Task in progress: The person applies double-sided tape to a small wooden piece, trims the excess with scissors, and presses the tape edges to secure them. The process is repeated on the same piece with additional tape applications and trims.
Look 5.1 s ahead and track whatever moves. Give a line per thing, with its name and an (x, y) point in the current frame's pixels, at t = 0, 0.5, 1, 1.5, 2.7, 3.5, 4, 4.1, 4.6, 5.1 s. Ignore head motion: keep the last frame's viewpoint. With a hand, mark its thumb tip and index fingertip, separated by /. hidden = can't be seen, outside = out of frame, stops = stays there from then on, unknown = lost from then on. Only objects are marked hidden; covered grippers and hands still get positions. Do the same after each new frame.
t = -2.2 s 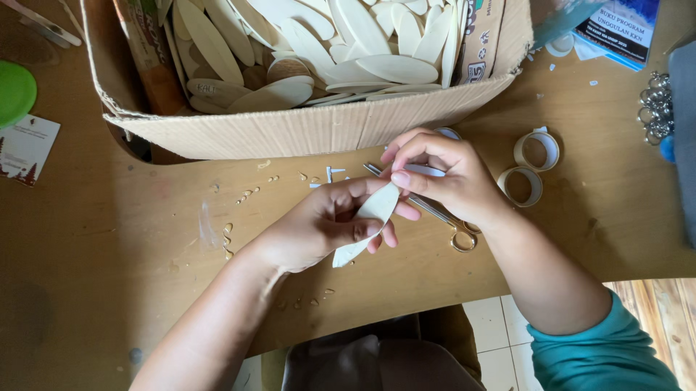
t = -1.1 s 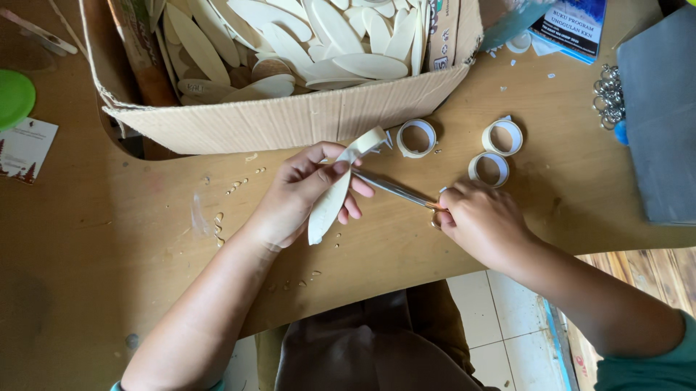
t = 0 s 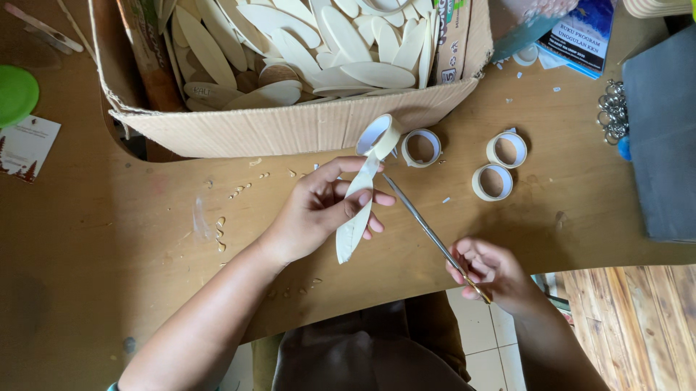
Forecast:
pale oval wooden piece: (356, 215) (363, 219) (362, 221) (363, 222) (359, 218) (361, 227) (366, 227) (372, 233) (381, 230) (382, 246)
gold-handled scissors: (437, 241) (427, 243) (424, 239) (423, 238) (474, 211) (357, 178) (367, 195) (377, 196) (410, 181) (430, 192)
roll of double-sided tape: (377, 138) (382, 140) (382, 142) (383, 143) (378, 149) (323, 177) (324, 183) (327, 186) (333, 192) (340, 197)
left hand: (367, 199)/(384, 169) (376, 206)/(388, 175) (378, 206)/(390, 177) (373, 206)/(384, 178) (373, 198)/(386, 172) (360, 210)/(348, 186) (344, 202)/(347, 200) (343, 200)/(342, 202) (339, 207)/(359, 239) (355, 212)/(374, 208)
right hand: (457, 296)/(448, 263) (438, 296)/(440, 265) (438, 285)/(448, 269) (440, 286)/(460, 279) (464, 285)/(474, 261) (358, 255)/(383, 218) (372, 250)/(385, 231) (377, 251)/(388, 233) (385, 240)/(390, 227) (396, 262)/(394, 248)

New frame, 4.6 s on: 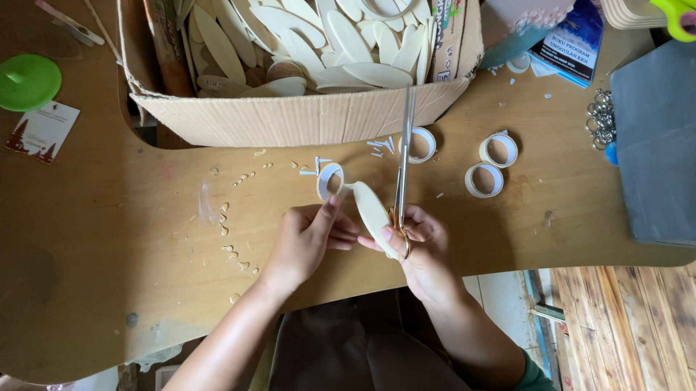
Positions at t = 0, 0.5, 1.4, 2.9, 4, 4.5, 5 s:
pale oval wooden piece: (374, 218) (375, 234) (358, 203) (370, 207) stops
gold-handled scissors: (403, 174) (421, 184) (394, 178) (382, 79) (430, 224) stops
roll of double-sided tape: (331, 181) (337, 187) (341, 131) (375, 128) (359, 127) (362, 126) (370, 130)
left hand: (335, 195)/(354, 227) (350, 202)/(369, 199) (355, 158)/(363, 160) (390, 192)/(387, 173) (386, 190)/(376, 161) stops
right hand: (377, 228)/(383, 217) (387, 247)/(386, 236) (376, 223)/(388, 210) (382, 141)/(391, 126) (444, 264)/(448, 245) (441, 259)/(450, 248) (448, 261)/(458, 251)

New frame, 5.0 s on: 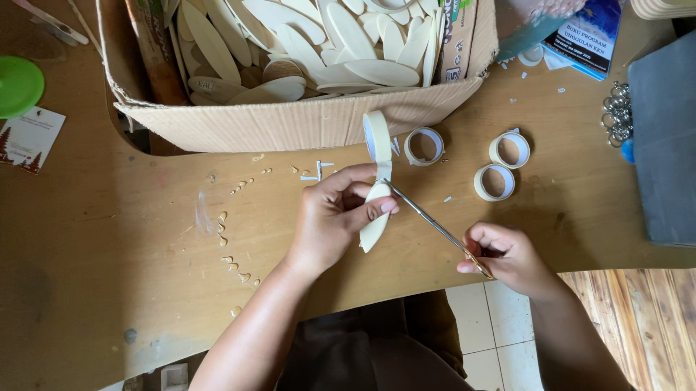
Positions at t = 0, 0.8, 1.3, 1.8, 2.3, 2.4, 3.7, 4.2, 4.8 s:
pale oval wooden piece: (375, 217) (375, 225) (369, 234) (360, 232) (363, 233) (362, 233) (333, 186) (355, 196) (348, 192)
gold-handled scissors: (438, 227) (467, 224) (482, 217) (478, 209) (477, 205) (473, 205) (391, 197) (402, 194) (401, 194)
roll of double-sided tape: (376, 136) (397, 149) (405, 166) (400, 171) (401, 180) (400, 173) (351, 186) stops
left hand: (395, 204)/(388, 171) (396, 219)/(396, 186) (392, 230)/(399, 198) (382, 231)/(391, 197) (383, 237)/(394, 209) (382, 239)/(396, 203) (335, 154)/(342, 154) (364, 184)/(369, 176) (351, 167)/(382, 184)
right hand: (458, 267)/(467, 257) (506, 246)/(518, 247) (532, 231)/(550, 227) (527, 230)/(555, 205) (536, 206)/(562, 195) (536, 204)/(560, 196) (427, 227)/(438, 201) (430, 210)/(435, 195) (368, 174)/(363, 156)

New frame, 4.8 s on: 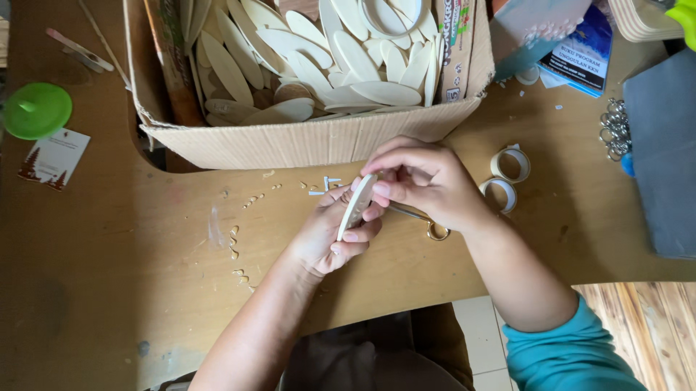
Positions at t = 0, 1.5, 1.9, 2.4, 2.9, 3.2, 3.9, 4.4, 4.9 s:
pale oval wooden piece: (356, 206) (379, 197) (367, 177) (365, 176) (371, 183) (376, 183) (381, 190) stops
left hand: (358, 182)/(387, 199) (374, 182)/(398, 175) (349, 175)/(354, 158) (352, 177)/(352, 175) (351, 177)/(355, 181) (358, 178)/(362, 181) (366, 183)/(371, 185) stops
right hand: (374, 189)/(369, 172) (386, 156)/(383, 151) (380, 171)/(376, 172) (368, 179)/(378, 173) (377, 171)/(381, 184) (375, 172)/(385, 184) (380, 166)/(396, 193) (378, 170)/(393, 196) (377, 179)/(391, 198)

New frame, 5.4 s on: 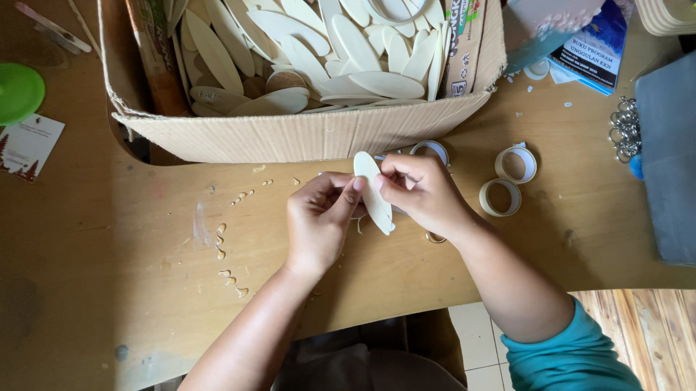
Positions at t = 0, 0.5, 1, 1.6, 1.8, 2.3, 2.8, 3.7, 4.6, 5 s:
pale oval wooden piece: (373, 193) (370, 190) (366, 191) (363, 186) (363, 185) (344, 171) (346, 170) (331, 163) (332, 174) (332, 175)
left hand: (358, 179)/(363, 183) (358, 178)/(362, 182) (355, 177)/(359, 179) (350, 174)/(354, 176) (348, 173)/(352, 175) (324, 164)/(331, 164) (328, 163)/(334, 163) (329, 160)/(328, 158) (357, 181)/(359, 180) (357, 177)/(357, 181)
right hand: (377, 180)/(384, 193) (371, 195)/(378, 196) (371, 194)/(378, 195) (371, 201)/(371, 191) (372, 200)/(370, 189) (363, 198)/(366, 187) (359, 198)/(368, 195) (369, 182)/(369, 174) (377, 176)/(375, 177) (366, 196)/(368, 171)

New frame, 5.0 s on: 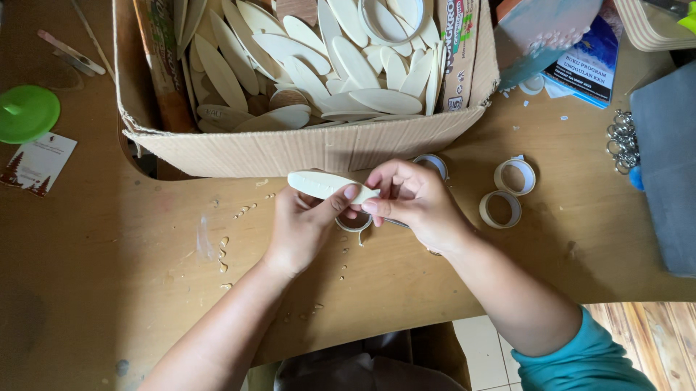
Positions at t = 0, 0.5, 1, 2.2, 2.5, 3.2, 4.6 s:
pale oval wooden piece: (333, 188) (328, 185) (326, 185) (326, 185) (327, 187) (316, 183) (354, 230)
gold-handled scissors: (398, 223) (398, 223) (398, 223) (398, 223) (398, 223) (398, 223) (429, 217)
left hand: (357, 189)/(357, 193) (355, 186)/(354, 192) (351, 185)/(350, 190) (349, 182)/(350, 189) (352, 186)/(352, 192) (359, 199)/(349, 191) (359, 221)/(369, 186)
right hand: (366, 208)/(368, 183) (375, 208)/(366, 169) (375, 197)/(374, 188) (369, 199)/(368, 204) (373, 197)/(370, 188) (382, 185)/(378, 183) (420, 275)/(421, 265)

